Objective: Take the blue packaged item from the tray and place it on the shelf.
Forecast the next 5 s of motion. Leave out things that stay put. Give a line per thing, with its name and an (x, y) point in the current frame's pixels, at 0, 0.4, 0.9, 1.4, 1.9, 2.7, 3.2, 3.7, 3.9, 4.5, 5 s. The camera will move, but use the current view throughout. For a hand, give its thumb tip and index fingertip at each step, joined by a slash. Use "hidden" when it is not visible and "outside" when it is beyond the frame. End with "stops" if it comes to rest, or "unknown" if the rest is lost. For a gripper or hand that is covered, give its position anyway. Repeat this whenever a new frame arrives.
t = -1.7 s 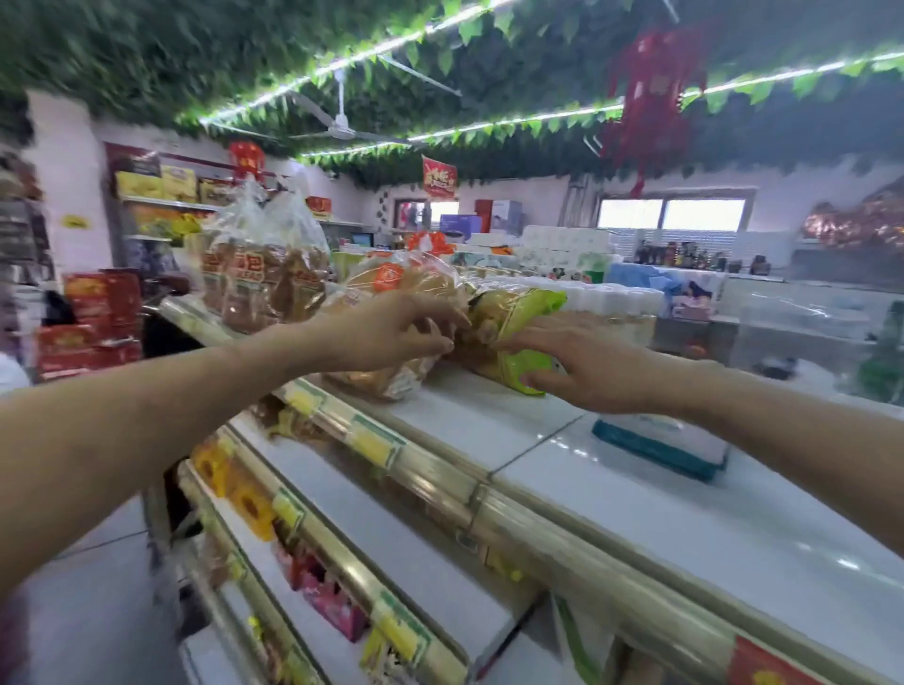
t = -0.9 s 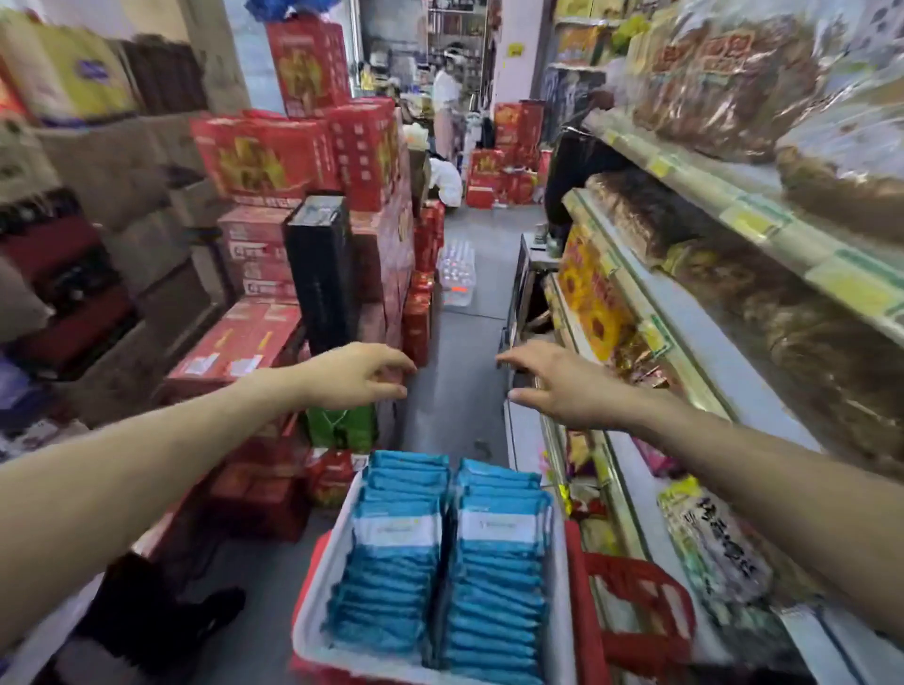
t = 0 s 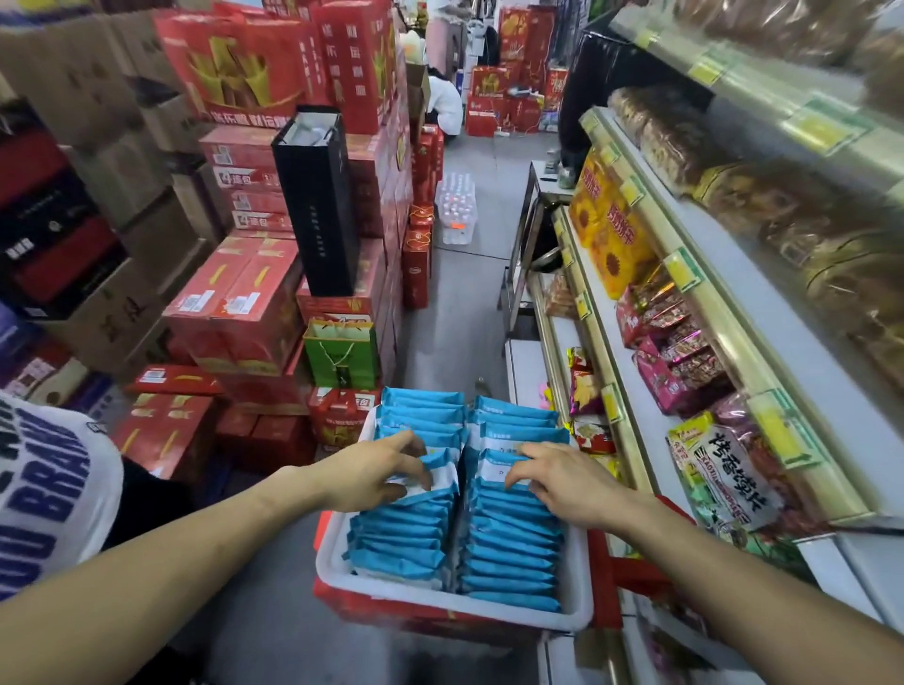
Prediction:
blue and white wipes pack: (421, 477) (438, 392) (746, 71) outside outside outside outside outside stops
blue and white wipes pack: (511, 469) (559, 395) outside hidden outside hidden hidden hidden hidden hidden hidden
left hand: (401, 491)/(428, 487) (429, 379)/(460, 376) (720, 78)/(803, 49) outside outside unknown
right hand: (530, 481)/(505, 481) (583, 391)/(542, 380) outside outside outside unknown

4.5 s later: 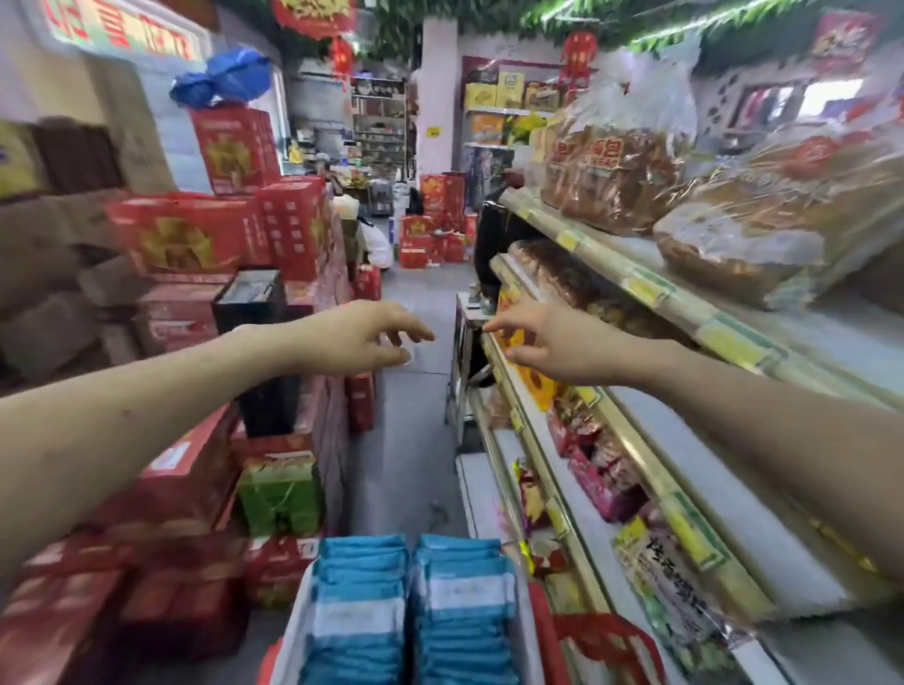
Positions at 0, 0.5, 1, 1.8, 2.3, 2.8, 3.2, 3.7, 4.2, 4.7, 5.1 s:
blue and white wipes pack: (357, 617) (357, 617) (362, 616) (503, 375) outside outside outside outside outside outside outside
blue and white wipes pack: (468, 592) (468, 592) (458, 601) (609, 388) outside hidden outside outside hidden hidden hidden
left hand: (406, 357)/(430, 341) (333, 610)/(355, 595) (341, 645)/(367, 645) (500, 372)/(527, 372) outside outside outside outside outside outside outside
right hand: (507, 350)/(487, 329) (472, 585)/(458, 580) (485, 618)/(458, 615) (629, 394)/(579, 371) outside unknown

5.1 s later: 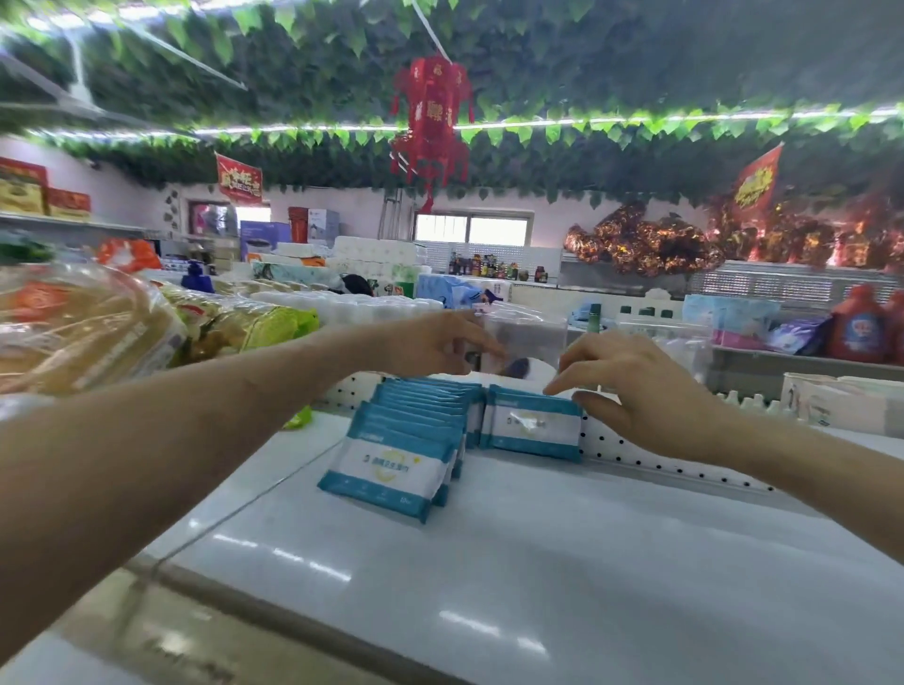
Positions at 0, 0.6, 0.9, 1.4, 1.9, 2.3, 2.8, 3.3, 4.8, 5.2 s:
blue and white wipes pack: hidden hidden hidden hidden hidden outside (217, 402) (403, 369) (525, 433) (516, 447)
blue and white wipes pack: outside outside outside outside outside outside (407, 389) (537, 434) hidden hidden
left hand: (452, 369)/(494, 358) outside unknown
right hand: (561, 401)/(536, 392) outside outside outside outside outside (426, 395)/(386, 381) (548, 441)/(518, 430) (671, 409)/(641, 394) (400, 370)/(374, 359)

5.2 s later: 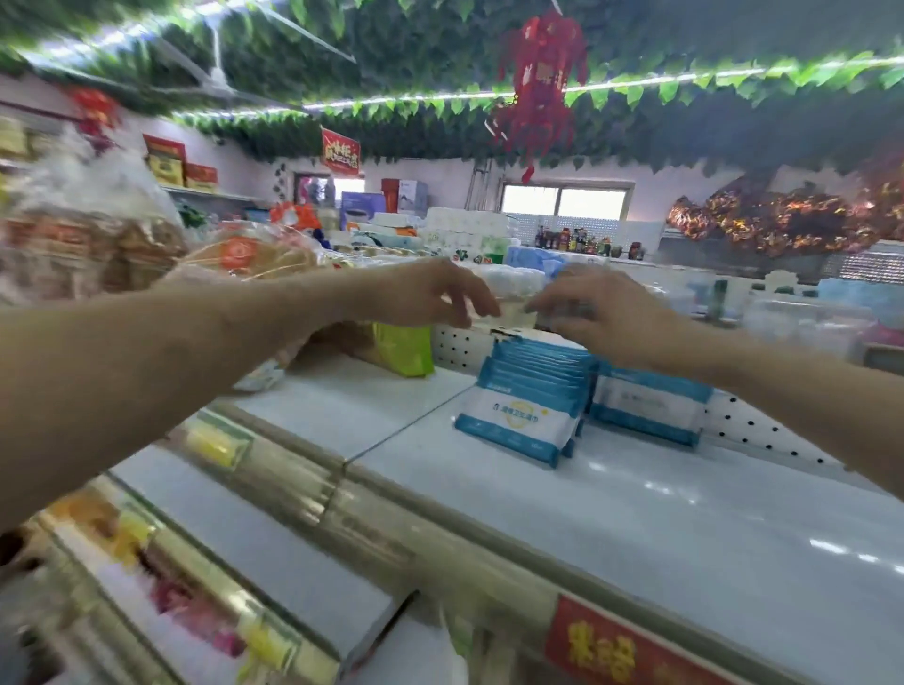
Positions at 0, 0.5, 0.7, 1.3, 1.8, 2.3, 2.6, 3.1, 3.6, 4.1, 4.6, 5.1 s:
blue and white wipes pack: outside outside outside outside outside (406, 325) (553, 331) (589, 327) (651, 413) (648, 413) hidden hidden
blue and white wipes pack: outside outside outside outside (20, 484) (564, 340) (687, 399) (650, 410) hidden hidden hidden hidden
left hand: (446, 321)/(478, 317) outside outside outside outside (381, 306)/(422, 314) (533, 313)/(581, 320) (571, 312)/(616, 316) (630, 390)/(665, 405) (626, 397)/(665, 405) (240, 365)/(282, 349) outside
right hand: (534, 327)/(510, 316) outside outside outside (67, 462)/(21, 467) (580, 340)/(541, 336) (698, 395)/(666, 393) (656, 404)/(631, 383) (792, 369)/(763, 355) (738, 349)/(710, 336) (344, 347)/(315, 332) outside

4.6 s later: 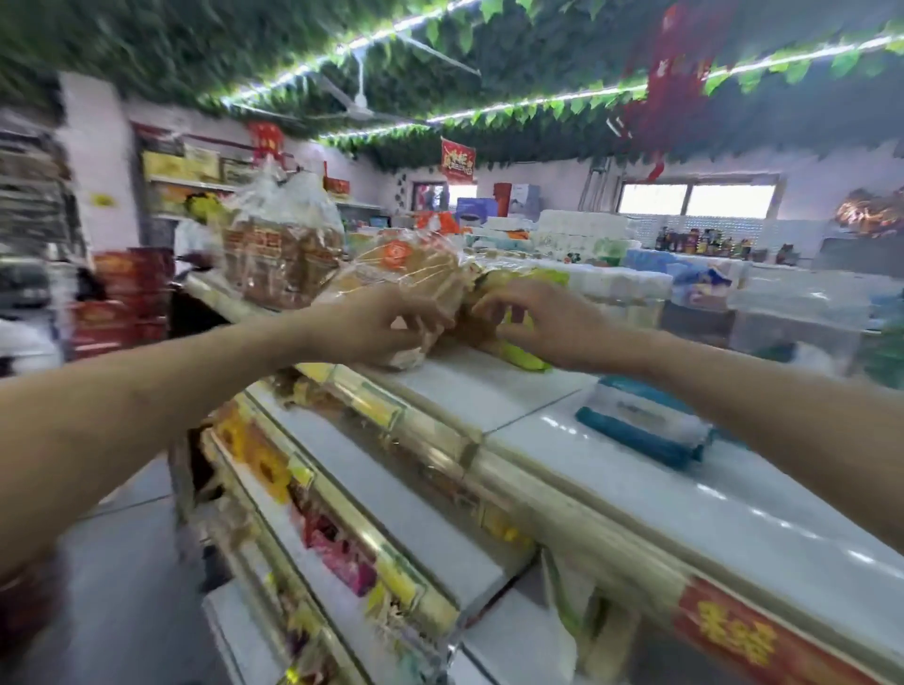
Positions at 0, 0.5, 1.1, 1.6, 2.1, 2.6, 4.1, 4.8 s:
blue and white wipes pack: hidden outside outside outside outside (33, 574) (824, 436) (798, 438)
blue and white wipes pack: hidden hidden hidden outside outside (265, 486) (811, 464) hidden
left hand: (405, 345)/(435, 335) outside/(11, 663) outside outside outside (58, 548)/(121, 519) (805, 417)/(873, 420) (763, 392)/(822, 399)
right hand: (486, 335)/(462, 321) (119, 640)/(91, 641) outside outside outside (296, 473)/(237, 463) outside outside/(893, 346)

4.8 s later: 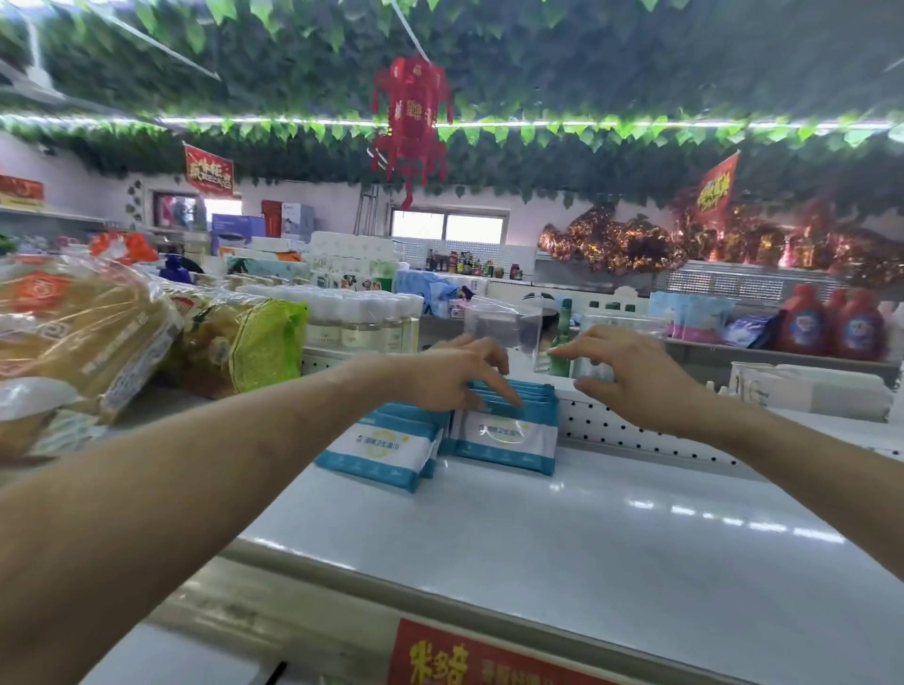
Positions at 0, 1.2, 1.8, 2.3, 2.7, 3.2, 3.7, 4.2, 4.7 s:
blue and white wipes pack: (504, 435) hidden hidden hidden hidden hidden hidden (464, 467) hidden
blue and white wipes pack: hidden hidden hidden hidden hidden hidden hidden (18, 438) (402, 386)
blue and white wipes pack: hidden outside outside outside outside outside outside (260, 381) (514, 447)
right hand: (571, 379)/(548, 350) outside outside outside outside outside outside (324, 374)/(261, 363) (545, 441)/(504, 423)

